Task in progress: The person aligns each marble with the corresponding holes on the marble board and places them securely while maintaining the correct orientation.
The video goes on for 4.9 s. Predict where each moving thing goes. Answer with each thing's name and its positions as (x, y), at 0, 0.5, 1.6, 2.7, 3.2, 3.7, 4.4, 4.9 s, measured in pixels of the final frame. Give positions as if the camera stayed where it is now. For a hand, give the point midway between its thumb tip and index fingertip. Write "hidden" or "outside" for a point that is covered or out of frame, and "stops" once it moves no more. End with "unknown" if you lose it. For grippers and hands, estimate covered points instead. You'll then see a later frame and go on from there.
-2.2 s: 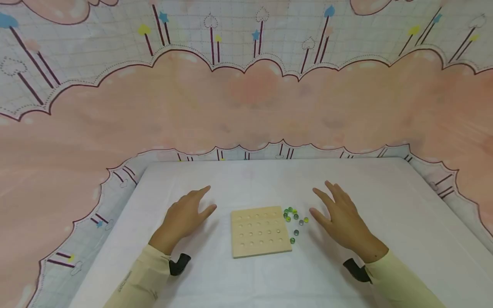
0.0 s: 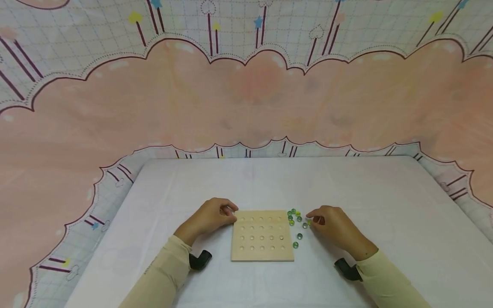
yellow glass marble: (310, 222) (310, 222) (310, 222) (302, 224) (291, 236) (285, 244) stops
right hand: (303, 222) (304, 223) (304, 224) (295, 227) (285, 239) (279, 245) (277, 249) (276, 249)

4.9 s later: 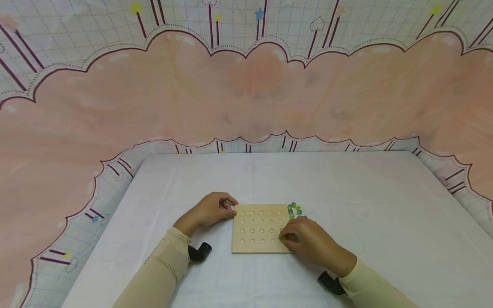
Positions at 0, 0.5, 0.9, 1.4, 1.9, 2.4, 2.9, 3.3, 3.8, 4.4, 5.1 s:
right hand: (276, 242) (276, 242) (279, 239) (285, 231) (293, 227) (294, 228) (294, 229) (293, 230) (294, 231) (292, 230) (284, 230)

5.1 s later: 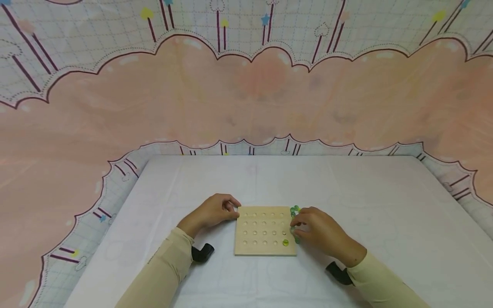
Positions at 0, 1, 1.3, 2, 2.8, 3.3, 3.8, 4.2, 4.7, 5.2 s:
right hand: (287, 232) (279, 234) (279, 234) (280, 232) (292, 221) (296, 217) stops

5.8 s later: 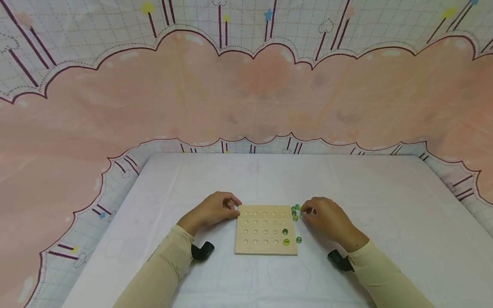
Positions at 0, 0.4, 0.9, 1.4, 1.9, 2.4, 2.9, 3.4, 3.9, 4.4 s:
green glass marble: (303, 212) (301, 211) (295, 211) (288, 213) (285, 217) stops
right hand: (297, 215) (294, 215) (290, 215) (283, 215) (279, 218) (279, 219) (280, 222) (280, 223) (287, 214) (291, 212)

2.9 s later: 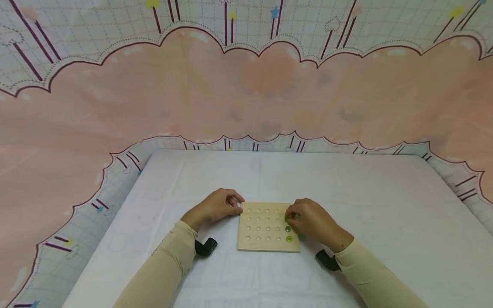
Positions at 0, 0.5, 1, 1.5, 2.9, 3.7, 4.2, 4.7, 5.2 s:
right hand: (281, 221) (281, 222) (289, 214) (294, 212) (292, 217) (292, 217) (292, 216) (291, 215) (285, 215)

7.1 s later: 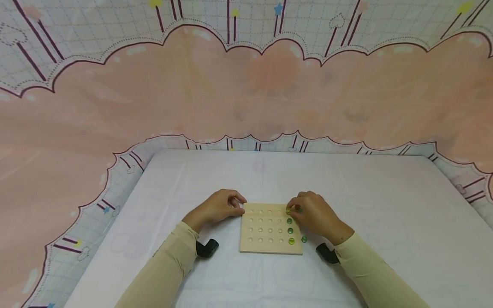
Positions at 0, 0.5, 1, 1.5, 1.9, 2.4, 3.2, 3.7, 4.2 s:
right hand: (284, 212) (290, 209) (296, 207) (298, 207) stops

